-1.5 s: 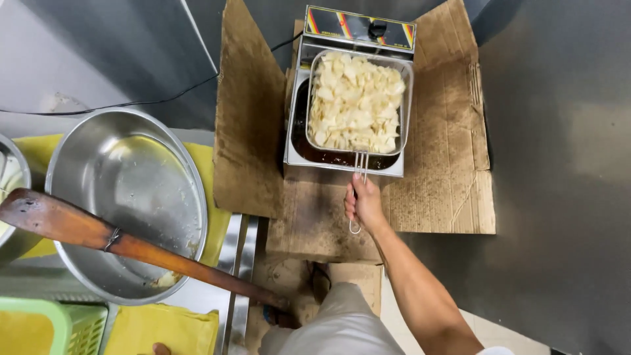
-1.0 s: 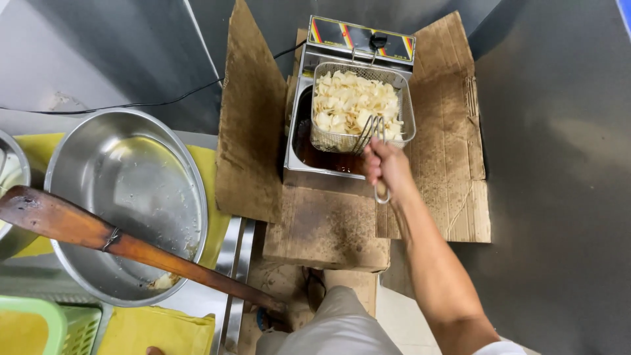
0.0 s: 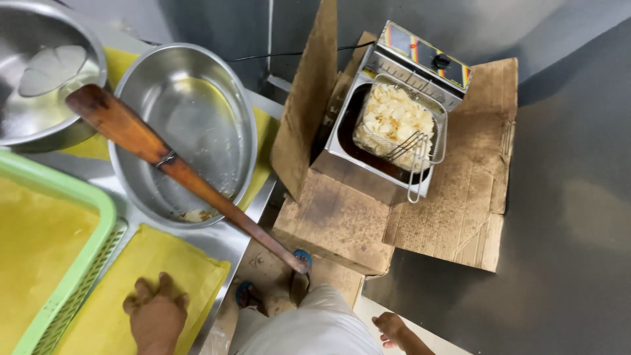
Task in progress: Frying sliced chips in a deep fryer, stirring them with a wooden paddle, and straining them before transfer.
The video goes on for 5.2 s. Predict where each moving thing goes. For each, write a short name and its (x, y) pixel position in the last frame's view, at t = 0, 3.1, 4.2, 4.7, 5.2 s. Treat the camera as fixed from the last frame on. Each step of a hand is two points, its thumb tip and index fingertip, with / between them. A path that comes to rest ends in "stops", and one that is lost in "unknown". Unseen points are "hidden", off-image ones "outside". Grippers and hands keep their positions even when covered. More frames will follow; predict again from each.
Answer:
wire fryer basket of chips: (398, 125) (414, 123) (418, 117) outside (54, 32)
wooden paddle with attached mesh strainer: (166, 160) (166, 160) (157, 149) (67, 135) (16, 109)
left hand: (184, 297)/(164, 275) (180, 313)/(173, 305) (260, 226)/(255, 216) (203, 269)/(198, 254) (142, 288)/(152, 261)
right hand: (372, 315)/(374, 324) (418, 166)/(408, 182) (419, 144)/(410, 159) (343, 97)/(363, 124) (40, 102)/(51, 110)

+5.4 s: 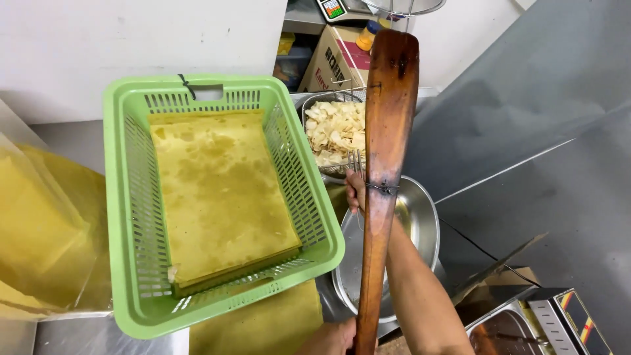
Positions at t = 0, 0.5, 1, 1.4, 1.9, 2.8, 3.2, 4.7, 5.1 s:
wooden paddle with attached mesh strainer: (382, 187) (444, 252) outside outside outside outside outside outside outside
left hand: (369, 334)/(378, 342) outside outside (314, 323)/(296, 341) (300, 321)/(285, 337) (298, 321)/(283, 333) stops
right hand: (347, 169)/(351, 185) (446, 309)/(447, 289) outside outside outside outside outside outside outside

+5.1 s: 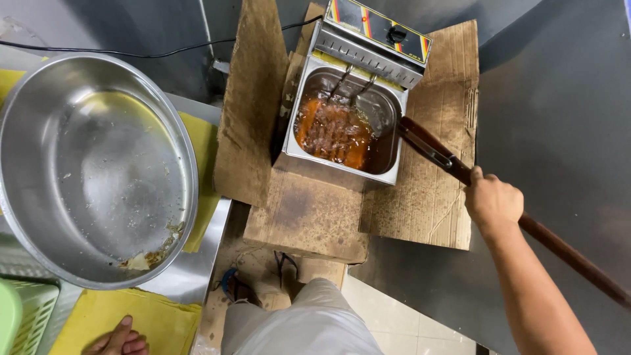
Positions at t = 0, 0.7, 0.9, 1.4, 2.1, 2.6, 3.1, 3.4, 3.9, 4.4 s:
wooden paddle with attached mesh strainer: (451, 164) (402, 180) (415, 186) (443, 167) (398, 179) (450, 172) (429, 173) (404, 176) (430, 187) (446, 162)
left hand: (130, 318)/(137, 333) (131, 317)/(139, 336) (130, 317)/(139, 335) (129, 319)/(137, 335) (130, 315)/(130, 344) (131, 316)/(130, 344) (130, 317)/(136, 337) stops
right hand: (473, 188)/(476, 179) (420, 201)/(425, 197) (435, 209)/(441, 201) (473, 186)/(471, 181) (416, 200)/(421, 194) (465, 200)/(475, 183) (449, 194)/(457, 185) (424, 194)/(430, 185) (452, 210)/(453, 203) (467, 186)/(472, 181)

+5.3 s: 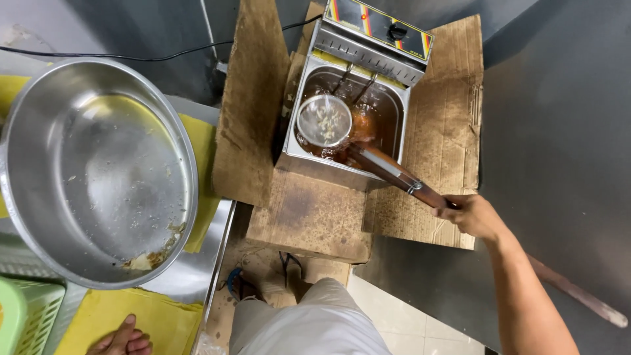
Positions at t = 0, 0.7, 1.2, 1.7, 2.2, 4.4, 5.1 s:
wooden paddle with attached mesh strainer: (414, 186) (421, 174) (404, 182) (410, 226) (429, 203) (426, 213) (294, 247)
right hand: (434, 212)/(434, 204) (436, 196)/(447, 188) (418, 204)/(424, 195) (411, 257)/(419, 256) (438, 234)/(448, 209) (437, 251)/(444, 225) (348, 267)/(314, 254)

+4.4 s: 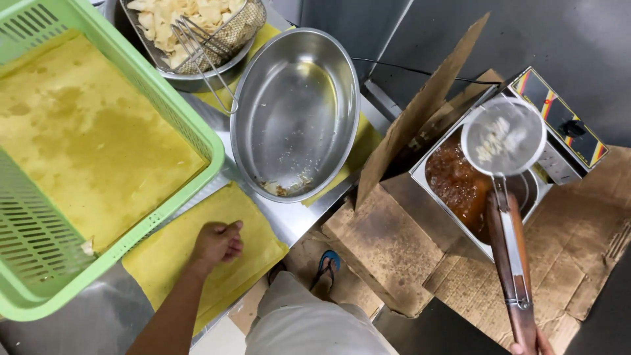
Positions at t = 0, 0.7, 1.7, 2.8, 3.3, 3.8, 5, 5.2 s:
wooden paddle with attached mesh strainer: (519, 301) (415, 241) (496, 250) (533, 256) (569, 263) (583, 265) (584, 256) (560, 268)
right hand: (514, 343)/(532, 324) (454, 288)/(437, 256) (496, 300)/(510, 275) (551, 284)/(556, 264) (585, 301)/(598, 282) (604, 298)/(606, 282) (617, 288)/(605, 264) (577, 299)/(583, 280)

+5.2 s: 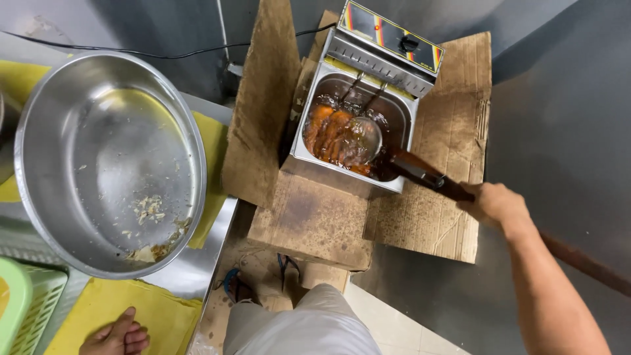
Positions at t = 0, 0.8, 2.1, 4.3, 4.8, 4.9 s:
wooden paddle with attached mesh strainer: (440, 182) (444, 177) (436, 188) (408, 190) (446, 210) (467, 200)
right hand: (459, 204)/(459, 183) (459, 206)/(470, 185) (457, 210)/(452, 199) (426, 215)/(427, 200) (457, 242)/(465, 228) (478, 236)/(491, 213)

